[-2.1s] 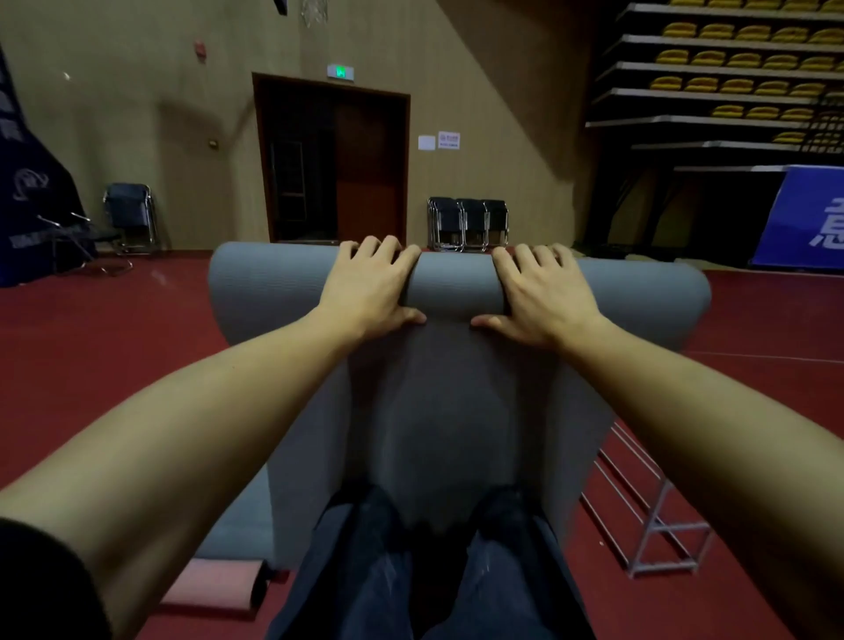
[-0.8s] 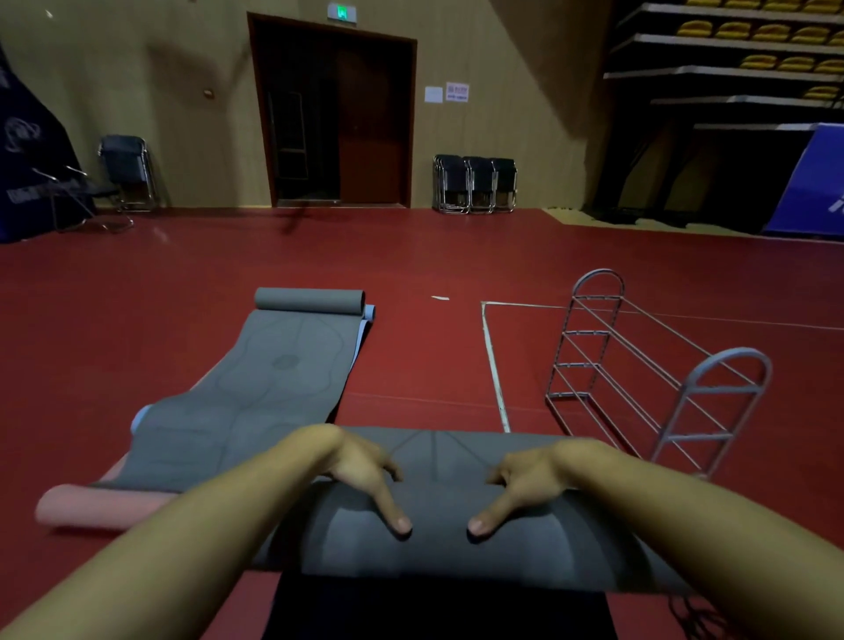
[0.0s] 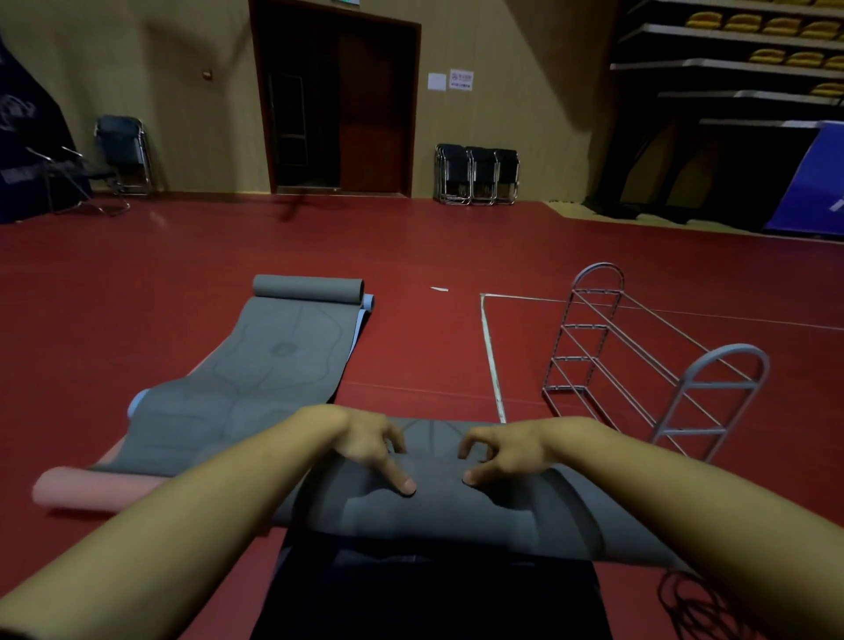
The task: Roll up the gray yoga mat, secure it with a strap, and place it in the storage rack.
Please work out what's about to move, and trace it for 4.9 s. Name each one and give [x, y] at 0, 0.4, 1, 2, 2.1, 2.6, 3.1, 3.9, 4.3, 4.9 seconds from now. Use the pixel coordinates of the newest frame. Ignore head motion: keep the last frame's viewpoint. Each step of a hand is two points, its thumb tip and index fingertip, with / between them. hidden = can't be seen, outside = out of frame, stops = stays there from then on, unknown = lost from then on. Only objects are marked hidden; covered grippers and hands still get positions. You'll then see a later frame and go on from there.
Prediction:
gray yoga mat: [442, 495] [436, 487] [435, 472] [438, 440] [440, 435] [443, 427] [443, 418] [440, 402] stops
left hand: [414, 490]/[404, 455] [414, 494]/[411, 442] [418, 483]/[417, 428] [427, 454]/[411, 412] [427, 445]/[410, 411] [432, 442]/[413, 400] [431, 426]/[422, 381] [434, 400]/[417, 374] [437, 396]/[409, 371] [422, 429]/[410, 369]
right hand: [462, 483]/[461, 454] [450, 482]/[461, 453] [445, 474]/[454, 441] [445, 432]/[467, 415] [439, 458]/[468, 422] [440, 437]/[460, 393] [442, 437]/[464, 386] [447, 403]/[470, 389] [445, 394]/[474, 379] [455, 432]/[473, 371]

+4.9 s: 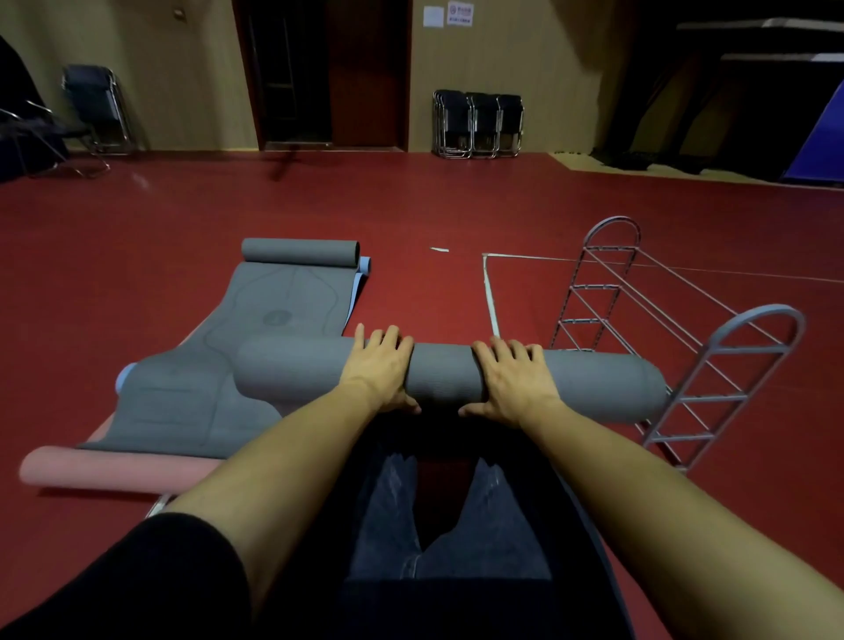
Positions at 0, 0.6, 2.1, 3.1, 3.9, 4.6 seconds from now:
gray yoga mat: [446, 375] [449, 298] [446, 456] [443, 435] [436, 420] [432, 401]
left hand: [421, 410]/[407, 343] [421, 323]/[405, 245] [409, 517]/[402, 453] [430, 449]/[425, 393] [425, 441]/[398, 392] [416, 435]/[399, 378]
right hand: [459, 413]/[478, 344] [473, 326]/[497, 252] [492, 510]/[477, 443] [471, 432]/[474, 405] [455, 454]/[466, 390] [450, 396]/[465, 380]

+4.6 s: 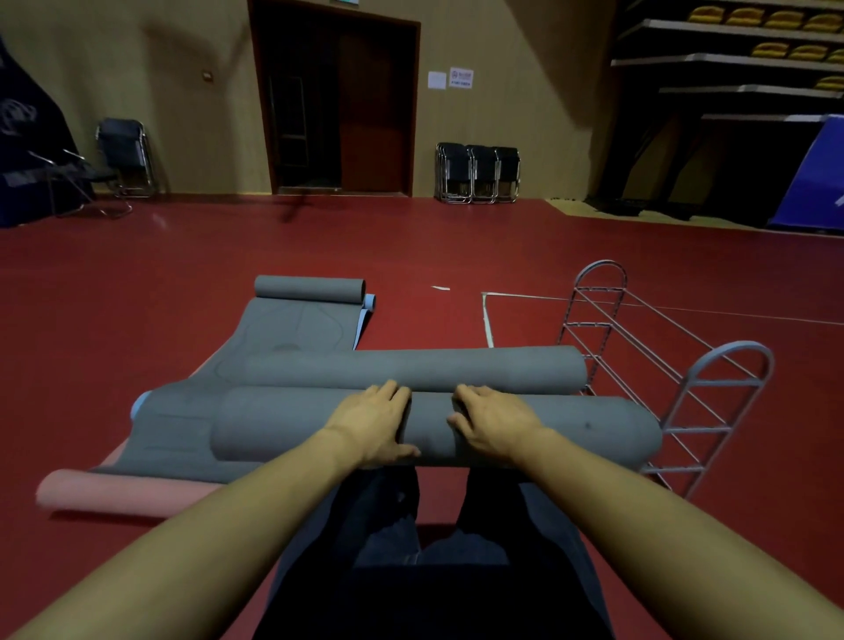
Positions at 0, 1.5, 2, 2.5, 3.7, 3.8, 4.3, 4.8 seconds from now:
gray yoga mat: [433, 418] [432, 402] [446, 381] [436, 425] [439, 449] [437, 450] [445, 440] [445, 433]
left hand: [419, 448]/[404, 398] [414, 444]/[405, 372] [432, 414]/[429, 337] [413, 451]/[414, 383] [427, 463]/[416, 409] [423, 478]/[416, 410] [430, 444]/[417, 398] [423, 469]/[416, 398]
right hand: [449, 414]/[462, 400] [445, 450]/[461, 380] [463, 421]/[478, 352] [461, 456]/[471, 380] [455, 471]/[461, 417] [454, 468]/[463, 418] [463, 477]/[466, 406] [460, 455]/[465, 396]

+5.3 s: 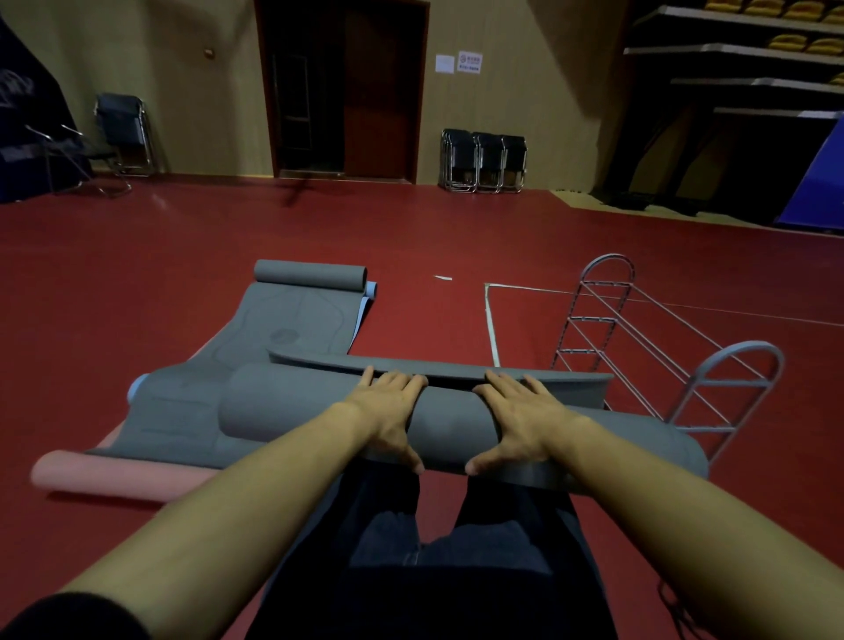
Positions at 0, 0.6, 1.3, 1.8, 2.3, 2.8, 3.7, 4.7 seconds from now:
gray yoga mat: [451, 422] [451, 422] [455, 436] [448, 460] [450, 447] [456, 441] [463, 431] [480, 352]
left hand: [423, 470]/[424, 380] [419, 469]/[425, 374] [415, 472]/[438, 391] [412, 493]/[436, 406] [439, 465]/[432, 393] [442, 446]/[431, 385] [446, 429]/[434, 382] [452, 355]/[399, 348]
right hand: [469, 468]/[474, 391] [473, 466]/[475, 394] [491, 476]/[486, 409] [486, 495]/[485, 429] [473, 460]/[487, 416] [470, 458]/[481, 405] [475, 458]/[487, 395] [475, 374]/[511, 331]

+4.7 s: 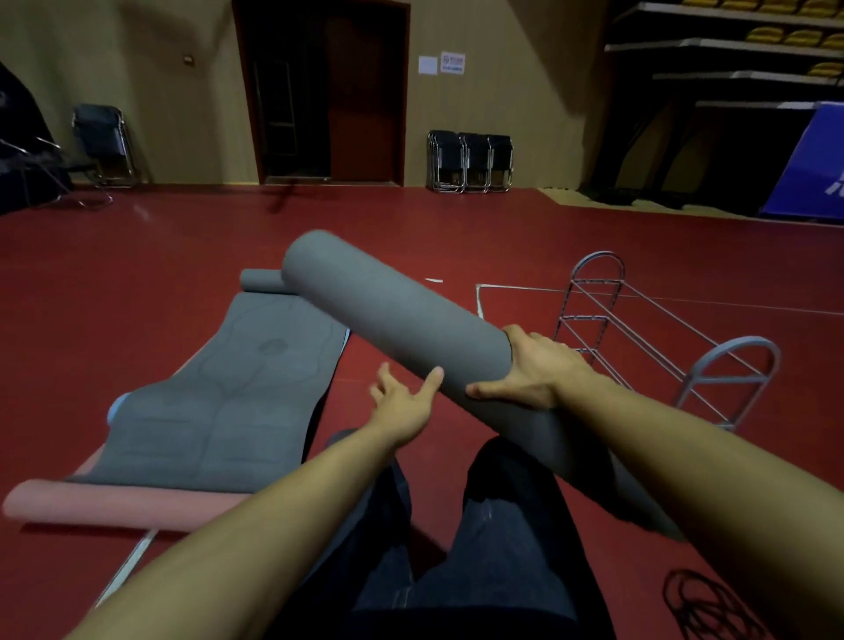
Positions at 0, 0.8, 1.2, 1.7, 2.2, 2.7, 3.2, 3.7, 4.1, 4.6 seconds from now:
gray yoga mat: [468, 363] [456, 384] [460, 404] [451, 393] [457, 399] [456, 415] [449, 418] stops
left hand: [440, 367]/[384, 361] [441, 349]/[448, 365] [439, 361]/[445, 375] [429, 336]/[434, 341] [458, 319]/[447, 339] [451, 342]/[443, 349] [446, 344]/[436, 355] [449, 342]/[442, 352] [445, 353]/[434, 361] [443, 352]/[433, 363]
right hand: [464, 389]/[501, 339] [449, 342]/[477, 339] [467, 345]/[458, 361] [480, 341]/[458, 354] [482, 327]/[472, 346] [470, 347]/[472, 357] [459, 353]/[464, 363] [459, 341]/[462, 356] [455, 355]/[471, 363] [459, 358]/[471, 368]

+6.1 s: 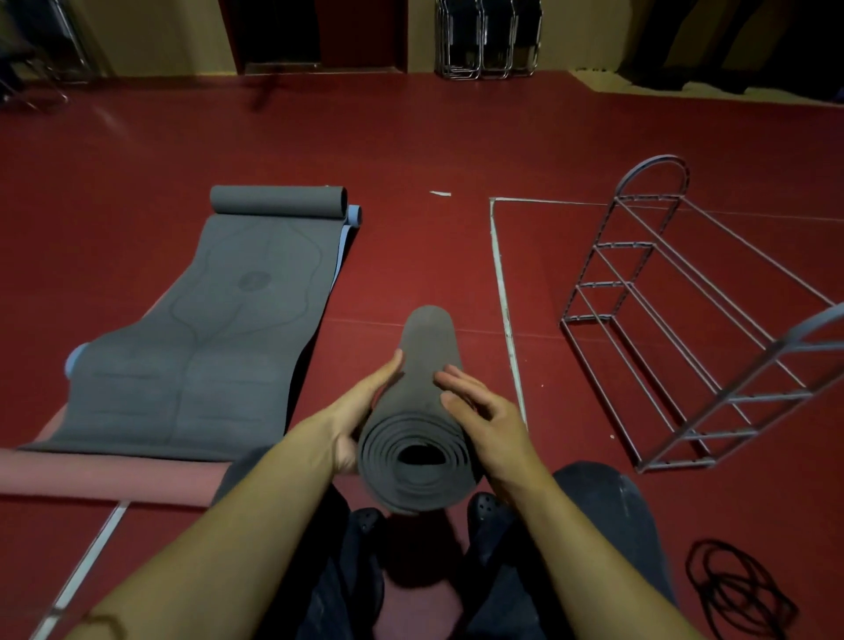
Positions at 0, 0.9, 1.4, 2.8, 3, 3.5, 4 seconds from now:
gray yoga mat: [422, 402] [488, 332] [542, 368] [571, 404] [563, 391] [514, 312] [438, 374]
black elastic strap: hidden hidden hidden [625, 440] [610, 394] [551, 350] [514, 403]
left hand: [411, 354]/[438, 404] [526, 368]/[496, 379] [575, 415]/[549, 422] [594, 417]/[578, 440] [567, 383]/[554, 401] [515, 275]/[513, 282] [446, 312]/[455, 311]
right hand: [440, 395]/[434, 374] [574, 368]/[566, 377] [660, 488]/[654, 500] [631, 447]/[620, 448] [617, 398]/[597, 400] [541, 277]/[534, 319] [465, 301]/[492, 342]

